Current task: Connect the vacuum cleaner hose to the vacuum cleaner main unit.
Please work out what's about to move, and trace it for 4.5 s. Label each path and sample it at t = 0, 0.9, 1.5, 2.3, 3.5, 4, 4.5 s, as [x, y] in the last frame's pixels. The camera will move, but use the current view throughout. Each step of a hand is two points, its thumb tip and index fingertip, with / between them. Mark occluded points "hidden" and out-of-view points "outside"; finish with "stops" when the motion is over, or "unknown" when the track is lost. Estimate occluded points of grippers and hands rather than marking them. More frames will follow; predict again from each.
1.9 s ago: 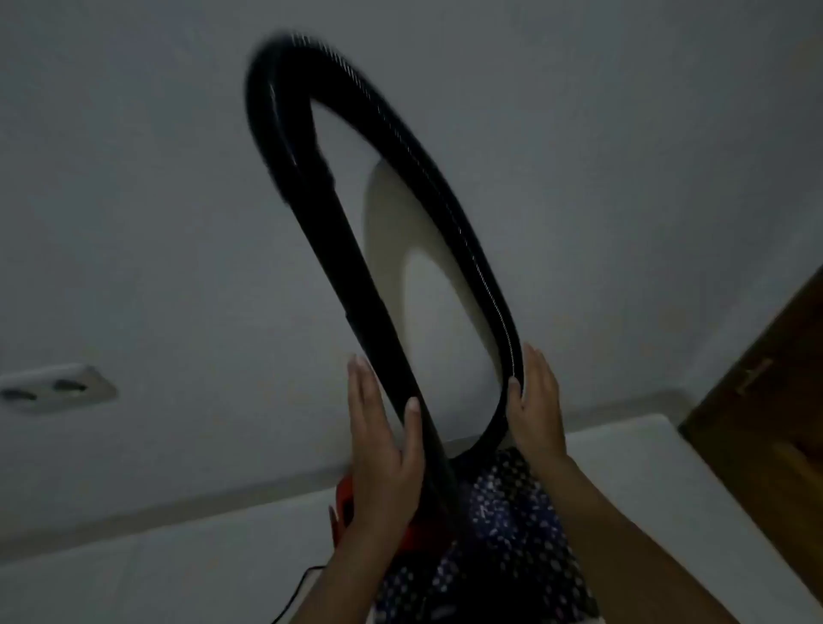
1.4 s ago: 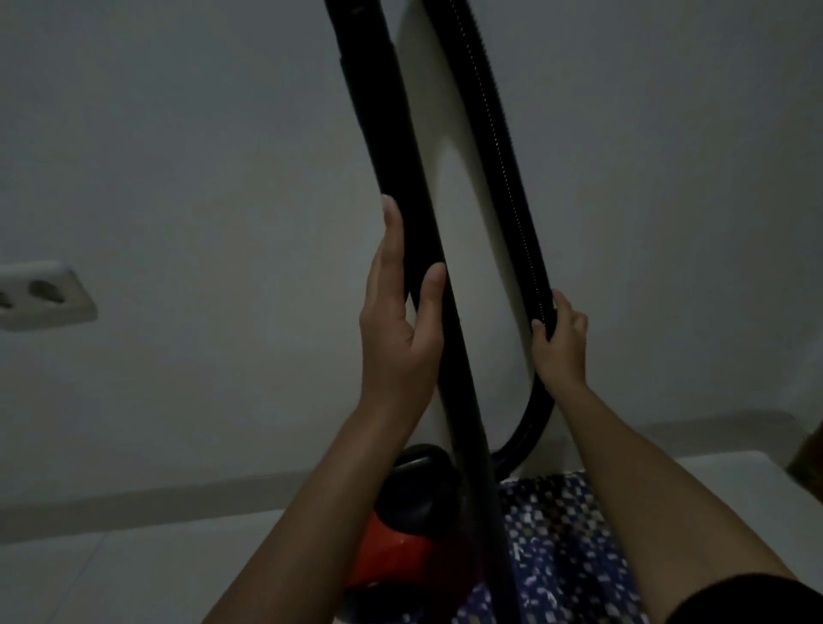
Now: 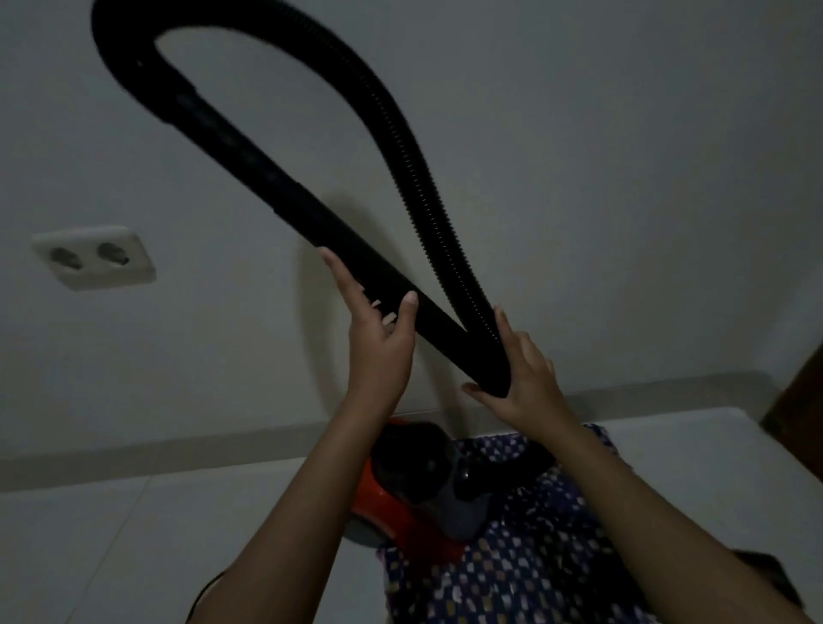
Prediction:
red canister vacuum cleaner body: [414, 495] [409, 500] [386, 567] outside outside outside outside
black vacuum hose with wand and floor nozzle: [418, 309] [484, 315] [456, 237] hidden outside outside outside
left hand: [412, 287]/[326, 237] [429, 457]/[428, 436] [405, 485]/[416, 460] outside outside outside outside
right hand: [459, 384]/[505, 302] [509, 380]/[541, 307] [470, 308]/[509, 227] unknown

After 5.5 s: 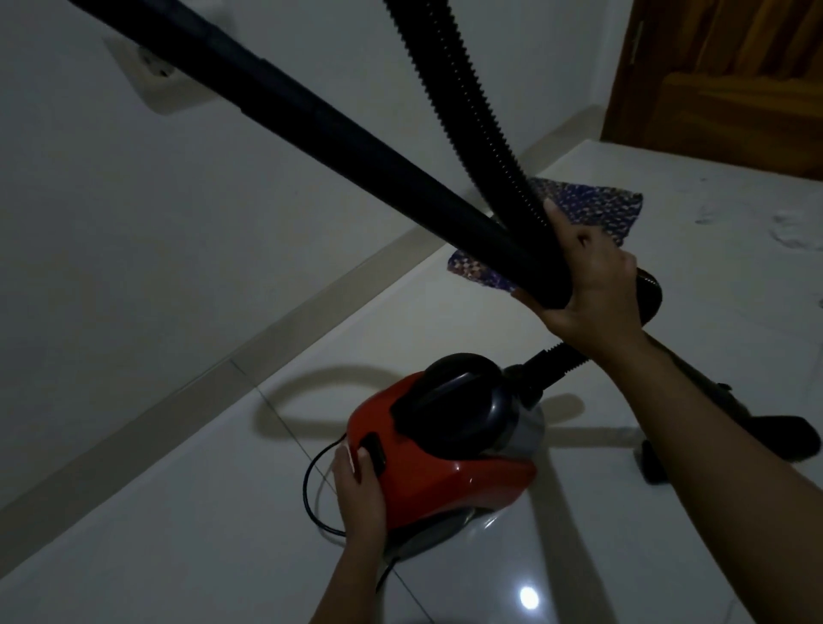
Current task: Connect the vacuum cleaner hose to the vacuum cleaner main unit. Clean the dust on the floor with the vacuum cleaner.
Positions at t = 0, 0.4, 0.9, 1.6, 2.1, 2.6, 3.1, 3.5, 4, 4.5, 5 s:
red canister vacuum cleaner body: [440, 453] [441, 453] [440, 453] [414, 454] stops
black vacuum hose with wand and floor nozzle: [476, 234] [454, 255] [445, 261] [467, 216] [511, 229] [599, 192] [547, 290] [484, 370] [546, 374] [717, 351] outside
left hand: [360, 445]/[349, 435] [369, 439]/[350, 428] [369, 441]/[352, 433] [471, 189]/[452, 88] [429, 218]/[455, 162] [589, 121]/[596, 81] [490, 266]/[543, 202] [435, 390]/[447, 337] [510, 428]/[508, 400] [764, 464]/[730, 407] unknown
right hand: [513, 287]/[551, 197] [496, 296]/[520, 214] [484, 303]/[509, 220] [502, 299]/[552, 170] [534, 305]/[594, 165] [602, 280]/[638, 195] [559, 330]/[555, 276] [519, 381]/[518, 326] [537, 363]/[580, 364] [665, 367]/[684, 342] outside

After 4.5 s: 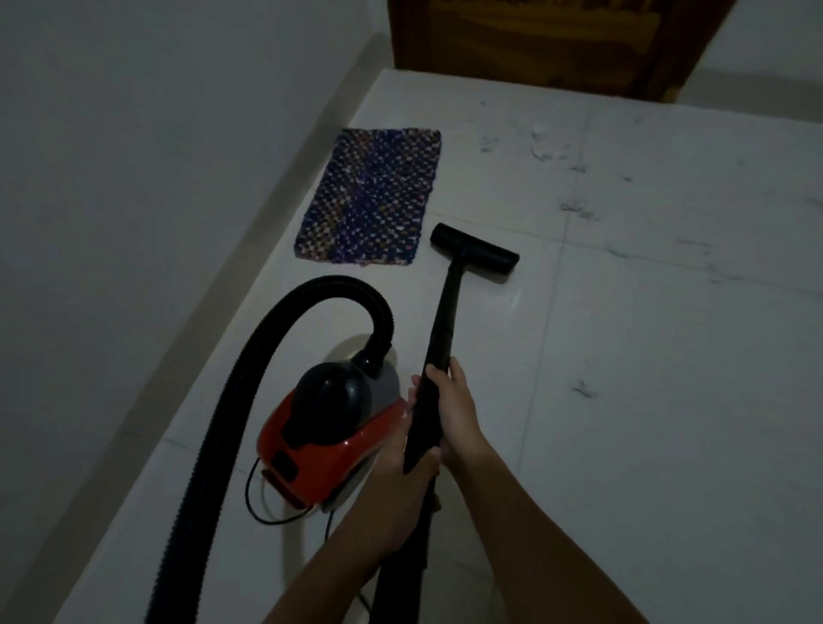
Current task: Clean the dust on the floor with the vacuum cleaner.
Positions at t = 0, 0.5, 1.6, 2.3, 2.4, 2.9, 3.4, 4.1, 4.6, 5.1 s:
black vacuum hose with wand and floor nozzle: [435, 367] [537, 485] [554, 482] [511, 255] [490, 217] [480, 128] [475, 74] [440, 25] [442, 14] outside
left hand: [438, 442]/[435, 406] outside/[503, 574] outside/[545, 571] [538, 307]/[528, 297] [503, 258]/[495, 244] [492, 130]/[484, 126] [486, 64]/[473, 82] [439, 16]/[432, 35] [442, 9]/[436, 15] outside
right hand: [423, 370]/[428, 353] [500, 485]/[523, 452] [525, 507]/[537, 485] [491, 287]/[503, 277] [475, 245]/[486, 238] [469, 166]/[474, 167] [465, 105]/[472, 104] [431, 57]/[438, 49] [435, 42]/[438, 39] [466, 33]/[470, 25]

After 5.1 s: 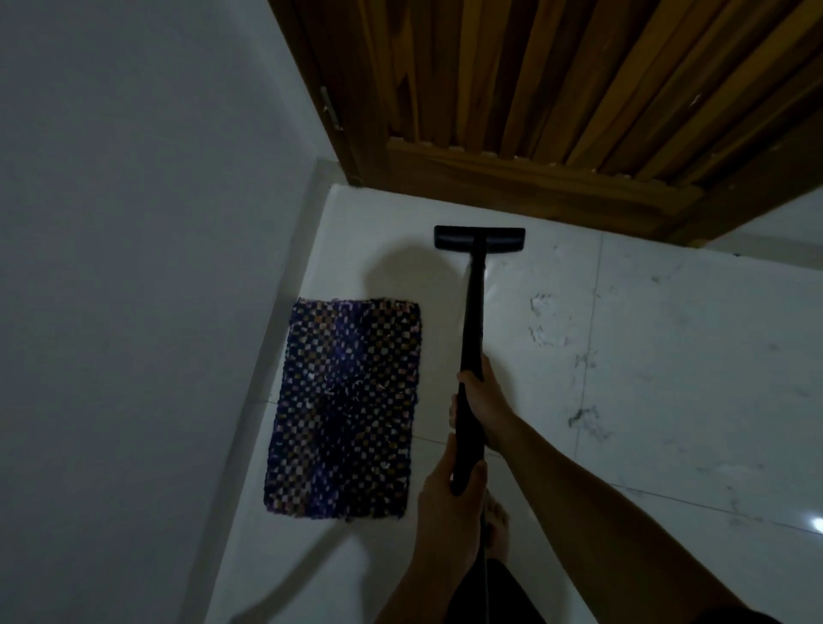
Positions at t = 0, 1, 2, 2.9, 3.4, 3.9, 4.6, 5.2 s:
black vacuum hose with wand and floor nozzle: [472, 360] [549, 402] [551, 364] [551, 481] [563, 546] [640, 609] outside outside
left hand: [481, 464]/[466, 427] [561, 513]/[555, 475] [565, 458]/[550, 421] [542, 619]/[538, 582] outside outside outside outside
right hand: [460, 377]/[463, 351] [527, 416]/[532, 389] [530, 375]/[541, 350] [530, 491]/[528, 467] [536, 538]/[536, 509] [600, 592]/[605, 550] outside outside

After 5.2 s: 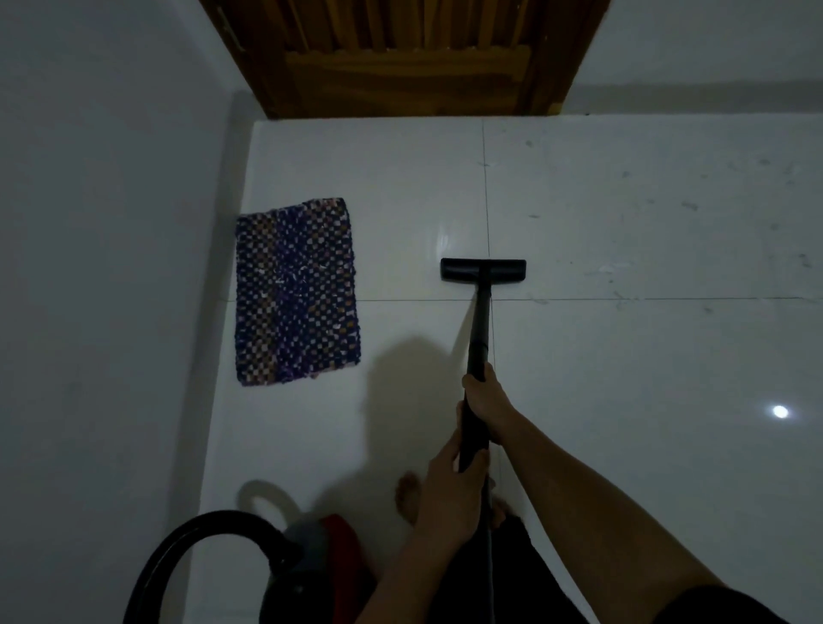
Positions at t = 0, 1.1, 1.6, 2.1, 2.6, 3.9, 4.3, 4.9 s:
black vacuum hose with wand and floor nozzle: [477, 365] [509, 467] [531, 385] [537, 285] [517, 194] [582, 125] [594, 147] [603, 206]
left hand: [485, 450]/[476, 416] [529, 585]/[533, 559] [559, 473]/[547, 444] [566, 336]/[546, 320] [530, 228]/[508, 225] [606, 152]/[590, 143] [619, 173]/[598, 167] [632, 237]/[631, 218]
right hand: [462, 381]/[474, 361] [488, 472]/[499, 447] [511, 400]/[517, 378] [521, 305]/[526, 288] [505, 219]/[511, 208] [565, 151]/[574, 143] [572, 175]/[581, 167] [575, 234]/[589, 224]

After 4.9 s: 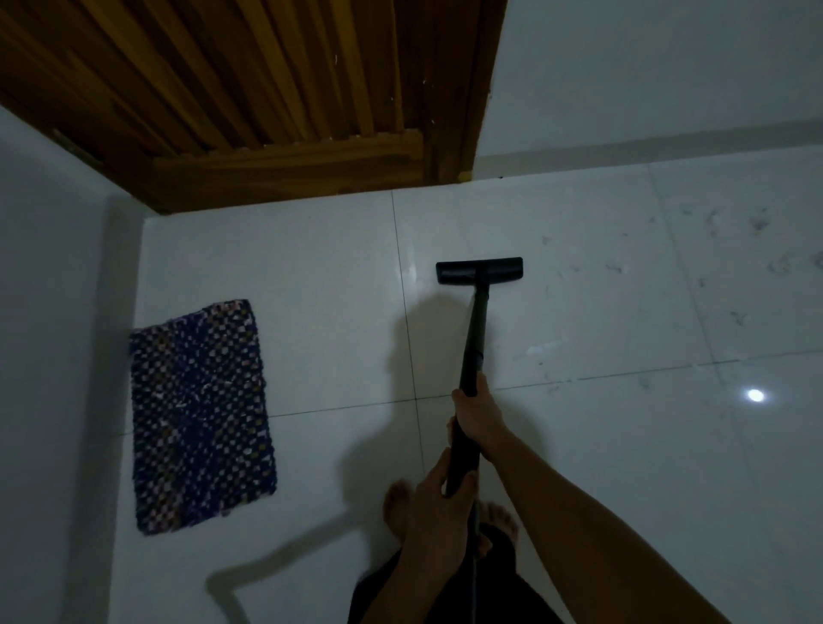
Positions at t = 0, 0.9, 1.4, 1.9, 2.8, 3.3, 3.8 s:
black vacuum hose with wand and floor nozzle: [469, 380] [494, 506] [510, 566] [539, 579] [577, 428] [551, 340] [535, 284]
left hand: [479, 468]/[479, 438] outside/[494, 598] outside outside [600, 534]/[578, 493] [558, 413]/[543, 383] [539, 340]/[524, 315]
right hand: [453, 395]/[475, 369] [471, 507]/[496, 471] [485, 556]/[513, 519] [512, 573]/[537, 539] [548, 442]/[570, 414] [527, 363]/[550, 341] [515, 308]/[537, 287]

